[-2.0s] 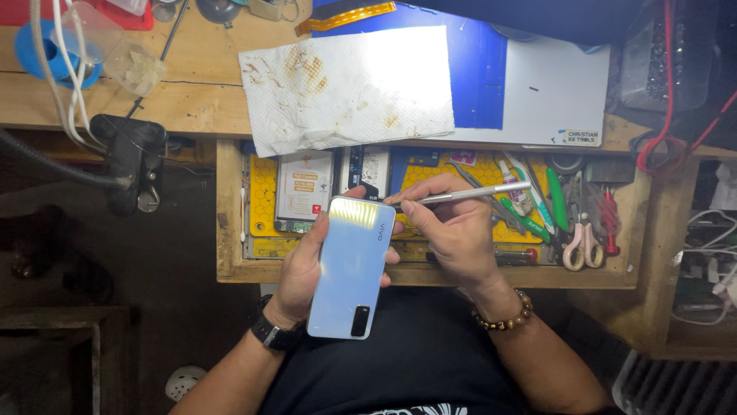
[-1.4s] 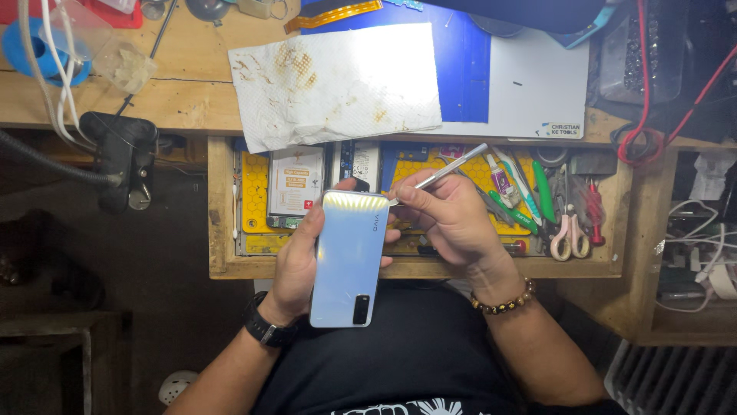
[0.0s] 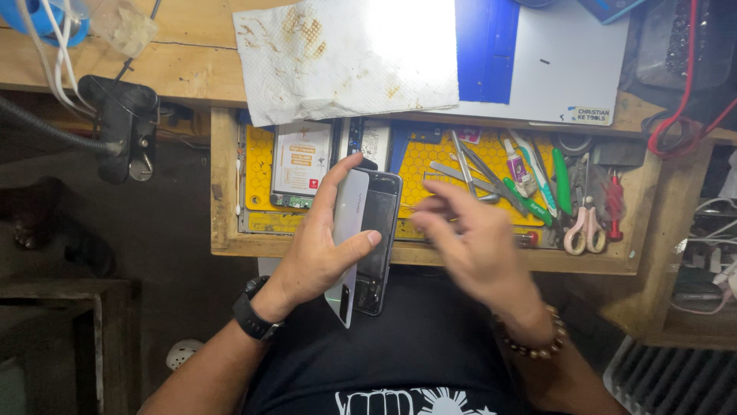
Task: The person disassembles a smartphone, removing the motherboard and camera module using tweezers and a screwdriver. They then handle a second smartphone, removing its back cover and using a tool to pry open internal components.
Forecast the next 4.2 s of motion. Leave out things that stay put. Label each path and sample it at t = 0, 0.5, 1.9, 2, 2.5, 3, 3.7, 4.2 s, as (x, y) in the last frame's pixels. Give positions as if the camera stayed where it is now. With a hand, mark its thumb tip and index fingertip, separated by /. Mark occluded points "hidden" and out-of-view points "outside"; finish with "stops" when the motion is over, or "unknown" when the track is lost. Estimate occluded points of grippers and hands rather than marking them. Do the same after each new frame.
smartphone body: (378, 242) (391, 232) (560, 186) (531, 190) (415, 197) (327, 195) (300, 210) (300, 209)
light blue phone back cover: (347, 244) (343, 222) (301, 185) (308, 195) (240, 203) stops
silver craft knife: (463, 165) (463, 165) (463, 165) (463, 165) (463, 165) (463, 165) (466, 169) (485, 221)
left hand: (374, 238)/(357, 157) (344, 219)/(366, 193) (287, 165)/(306, 152) (295, 172)/(312, 164) (356, 220)/(364, 183) (280, 188)/(309, 118) (232, 160)/(326, 135) (238, 156)/(329, 138)
right hand: (423, 216)/(431, 185) (414, 215)/(421, 185) (594, 188)/(617, 138) (565, 192)/(597, 145) (459, 205)/(483, 172) (389, 232)/(381, 205) (476, 192)/(484, 177) (518, 215)/(521, 207)

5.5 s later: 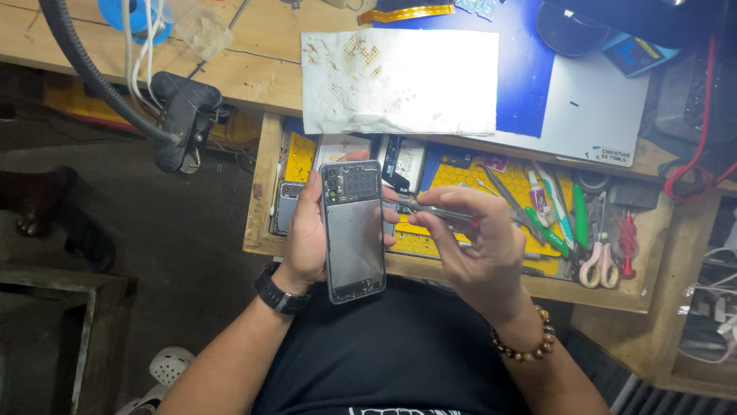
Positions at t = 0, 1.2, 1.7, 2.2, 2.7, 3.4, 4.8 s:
silver screwdriver with red cap: (443, 213) (432, 204) (431, 201) (429, 200) (432, 204) (610, 152) (421, 212)
right hand: (426, 215)/(450, 194) (411, 213)/(419, 188) (410, 209)/(415, 177) (409, 213)/(415, 175) (414, 212)/(422, 179) (600, 149)/(626, 149) (426, 220)/(436, 208)

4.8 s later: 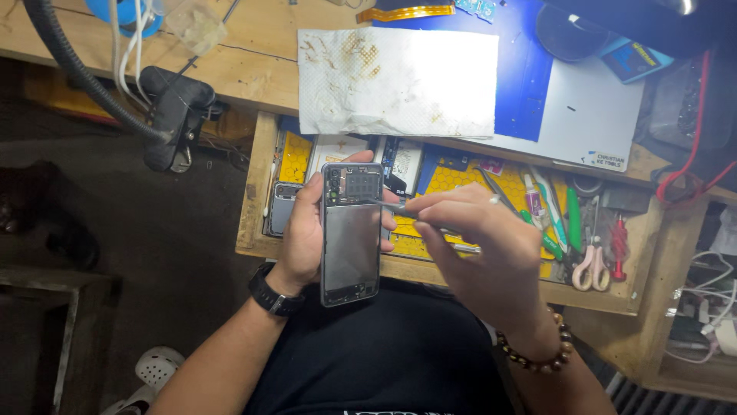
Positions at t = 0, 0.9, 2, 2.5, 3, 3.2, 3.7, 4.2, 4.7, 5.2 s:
silver screwdriver with red cap: (415, 213) (387, 210) (394, 210) (428, 207) (559, 164) (554, 162) (542, 148) (394, 215) (371, 214) (360, 202)
right hand: (419, 221)/(430, 209) (392, 222)/(394, 213) (392, 226)/(388, 200) (433, 217)/(438, 204) (561, 174)/(570, 162) (551, 169)/(555, 143) (545, 169)/(548, 128) (404, 229)/(412, 215) (372, 223)/(380, 214) (361, 223)/(358, 198)

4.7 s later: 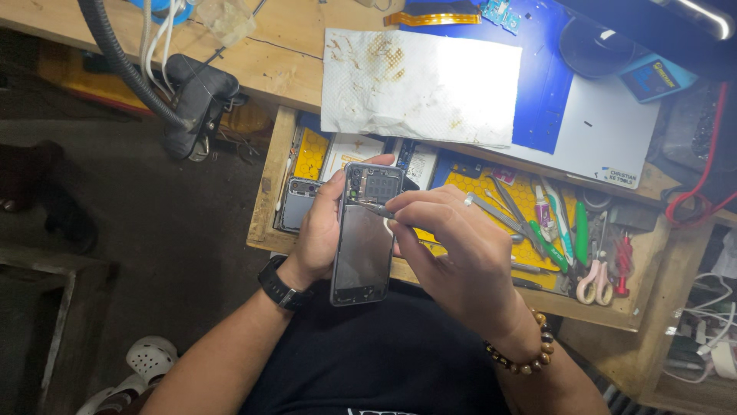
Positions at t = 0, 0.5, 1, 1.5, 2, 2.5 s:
silver screwdriver with red cap: (391, 214) (383, 202) (376, 203) (389, 206) (401, 209) (436, 202)
right hand: (392, 224)/(402, 215) (382, 223)/(381, 197) (393, 224)/(381, 198) (401, 230)/(382, 200) (415, 226)/(417, 210) (441, 217)/(448, 205)

